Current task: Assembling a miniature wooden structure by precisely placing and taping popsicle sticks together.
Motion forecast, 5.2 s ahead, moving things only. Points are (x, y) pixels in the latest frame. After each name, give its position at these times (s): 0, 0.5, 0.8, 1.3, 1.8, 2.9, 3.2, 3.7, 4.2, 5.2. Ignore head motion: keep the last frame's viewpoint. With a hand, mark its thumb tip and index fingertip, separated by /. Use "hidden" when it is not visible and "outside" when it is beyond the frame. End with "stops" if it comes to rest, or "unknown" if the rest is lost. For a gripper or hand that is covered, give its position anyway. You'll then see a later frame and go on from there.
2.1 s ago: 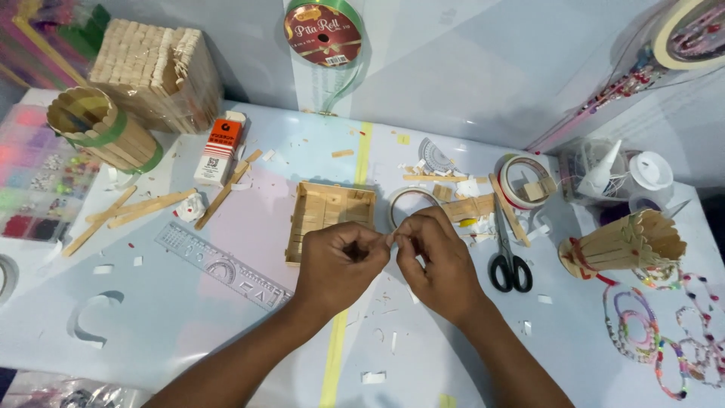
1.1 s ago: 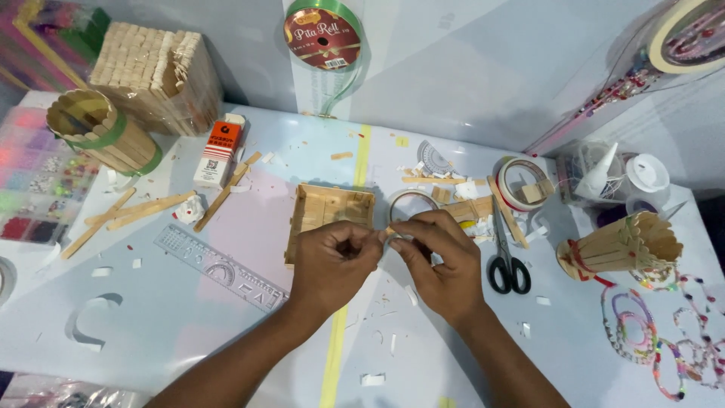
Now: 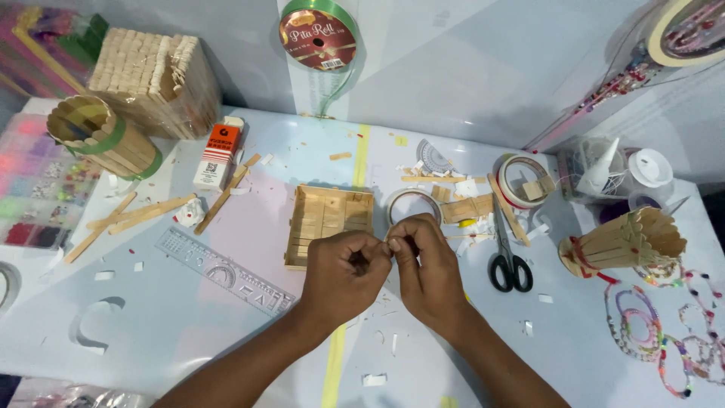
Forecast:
small popsicle stick piece: (392, 238) (392, 240) (393, 239) (395, 236) (389, 237) (383, 233) (389, 230) (388, 228) (388, 229) (370, 208)
tiny tape scrap: hidden hidden hidden hidden hidden (445, 216) (410, 242) (408, 230) (404, 233) hidden
left hand: (383, 247)/(381, 265) (386, 252)/(379, 267) (388, 251)/(380, 270) (385, 243)/(385, 260) (384, 245)/(381, 261) (376, 243)/(378, 259) (382, 241)/(391, 254) (382, 239)/(392, 247) (382, 241)/(393, 250) (362, 219)/(371, 218)
right hand: (402, 235)/(393, 239) (409, 230)/(398, 238) (409, 229)/(399, 235) (410, 226)/(400, 233) (399, 239)/(399, 240) (453, 215)/(454, 205) (418, 234)/(413, 230) (407, 239)/(405, 221) (406, 240)/(403, 233) (420, 259)/(421, 255)

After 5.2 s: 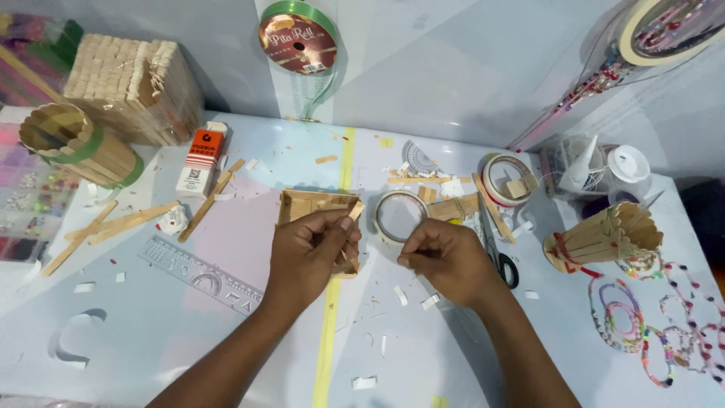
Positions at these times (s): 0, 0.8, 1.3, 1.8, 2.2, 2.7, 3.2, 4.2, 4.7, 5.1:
small popsicle stick piece: (356, 211) (358, 216) (362, 221) (358, 218) (354, 213) (361, 224) (347, 208) (369, 237) (379, 249) (381, 251)
white double-sided tape roll: (400, 216) (400, 216) (400, 216) (400, 216) (383, 228) (395, 219) (412, 204) (405, 226) (400, 246) (399, 245)
left hand: (348, 222)/(357, 220) (347, 226)/(356, 225) (348, 234)/(356, 225) (350, 232)/(357, 228) (345, 226)/(349, 222) (349, 235)/(353, 227) (333, 223)/(334, 211) (362, 242)/(368, 238) (370, 253)/(373, 249) (373, 255)/(377, 250)
right hand: (407, 260)/(408, 256) (394, 291)/(389, 287) (393, 284)/(387, 284) (405, 243)/(396, 236) (382, 216)/(374, 220) (387, 198)/(386, 199) (425, 214)/(430, 211) (411, 250)/(407, 269) (394, 252)/(400, 258) (396, 246)/(393, 239)

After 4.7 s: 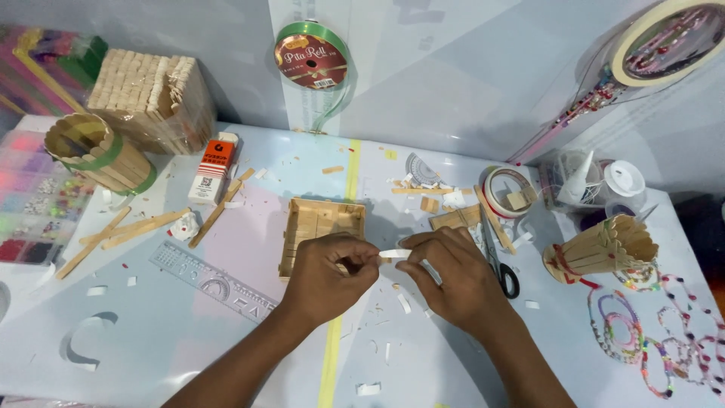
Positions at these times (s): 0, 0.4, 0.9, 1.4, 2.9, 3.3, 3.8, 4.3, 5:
left hand: (376, 260)/(378, 256) (378, 262)/(382, 257) (370, 259)/(377, 230) (368, 262)/(377, 229) (371, 263)/(380, 232) (374, 266)/(382, 241) (373, 266)/(382, 243) (379, 267)/(386, 243) (383, 268)/(387, 248)
right hand: (399, 259)/(405, 264) (401, 253)/(399, 246) (409, 258)/(405, 249) (400, 259)/(399, 253) (398, 263)/(398, 258) (397, 264)/(397, 260) (398, 262)/(397, 258) (404, 261)/(401, 254) (406, 261)/(404, 255)

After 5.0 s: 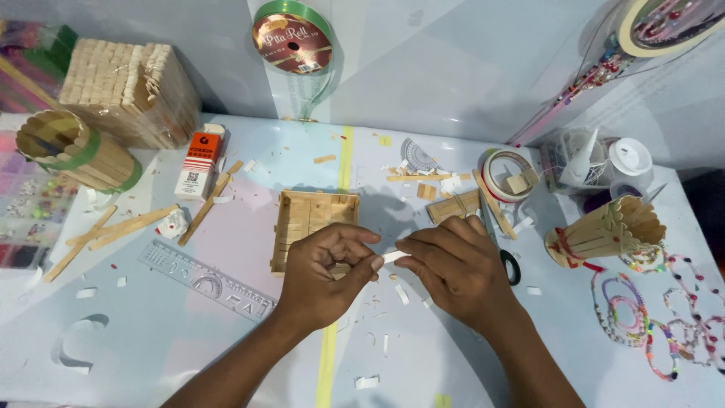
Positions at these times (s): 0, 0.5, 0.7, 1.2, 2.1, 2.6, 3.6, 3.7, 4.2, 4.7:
small popsicle stick piece: (383, 260) (378, 261) (377, 261) (383, 261) (368, 258) (365, 258) (379, 263) (389, 266) (386, 278) (396, 264)
white double-sided tape roll: (400, 255) (398, 257) (397, 257) (394, 259) (416, 237) (413, 238) (420, 214) (418, 216) (425, 221) (427, 219)
left hand: (375, 261)/(379, 240) (370, 250)/(377, 244) (385, 268)/(385, 255) (379, 264)/(384, 264) (382, 259)/(384, 254) (380, 257)/(380, 259) (373, 251)/(396, 265) (383, 262)/(396, 269) (388, 269)/(395, 273) (391, 268)/(395, 273)
right hand: (399, 254)/(396, 248) (398, 255)/(396, 251) (396, 258)/(394, 254) (390, 259)/(388, 255) (392, 258)/(386, 245) (403, 261)/(392, 243) (422, 251)/(404, 253) (418, 255)/(402, 256) (410, 254)/(410, 258) (407, 249)/(413, 255)

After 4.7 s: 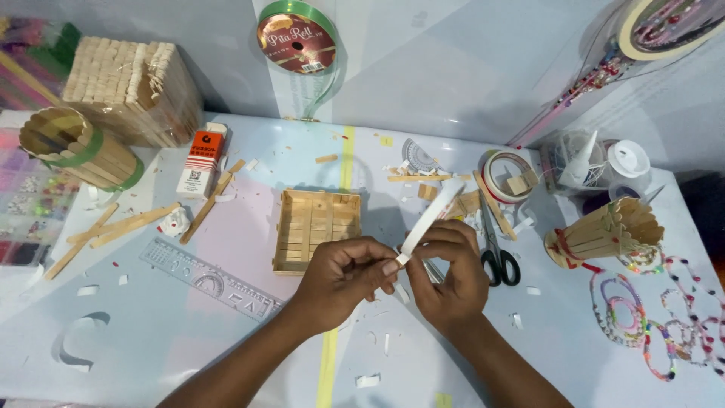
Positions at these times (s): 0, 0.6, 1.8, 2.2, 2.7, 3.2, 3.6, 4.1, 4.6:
small popsicle stick piece: (399, 263) (395, 251) (390, 244) (389, 247) (388, 247) (389, 250) (388, 247) (392, 268) (396, 273)
white double-sided tape roll: (431, 219) (407, 211) (396, 213) (397, 217) (399, 214) (399, 214) (401, 214) (423, 231) (431, 237)
black-handled scissors: (495, 247) (495, 247) (496, 249) (492, 252) (518, 289) (466, 315) (471, 315) (477, 207) (488, 208)
left hand: (394, 266)/(398, 271) (390, 255)/(393, 264) (385, 252)/(386, 249) (382, 253)/(386, 252) (382, 253)/(387, 256) (385, 257)/(390, 258) (386, 258)/(387, 260) (389, 274)/(386, 281) (399, 280)/(392, 288)
right hand: (410, 248)/(416, 253) (394, 253)/(415, 262) (497, 277)/(507, 251) (490, 277)/(502, 257) (516, 328)/(511, 291) (485, 344)/(461, 329) (482, 347)/(457, 324) (440, 237)/(460, 206) (458, 222)/(483, 205)

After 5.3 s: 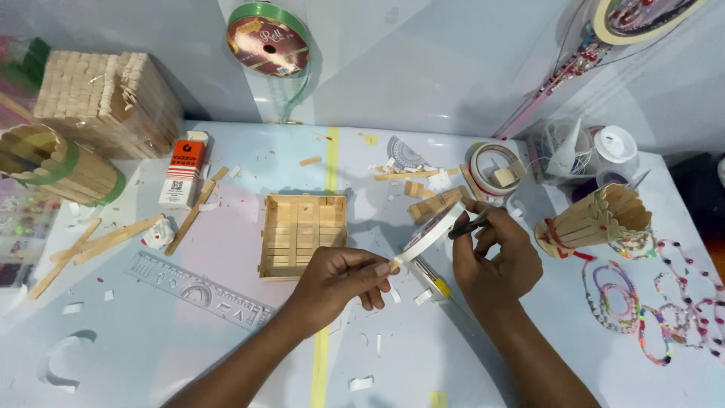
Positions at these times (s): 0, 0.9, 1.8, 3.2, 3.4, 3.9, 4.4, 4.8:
white double-sided tape roll: (433, 231) (436, 231) (403, 222) (391, 221) stops
black-handled scissors: (478, 220) (485, 217) (455, 207) (429, 294) (423, 289) stops
left hand: (386, 267)/(396, 273) (389, 271)/(394, 275) (387, 267)/(391, 267) (381, 264)/(383, 269) stops
right hand: (470, 219)/(463, 212) (473, 217)/(489, 211) (424, 227)/(444, 206) (432, 317)/(414, 304) (425, 313)/(410, 302) (423, 310)/(405, 299) stops

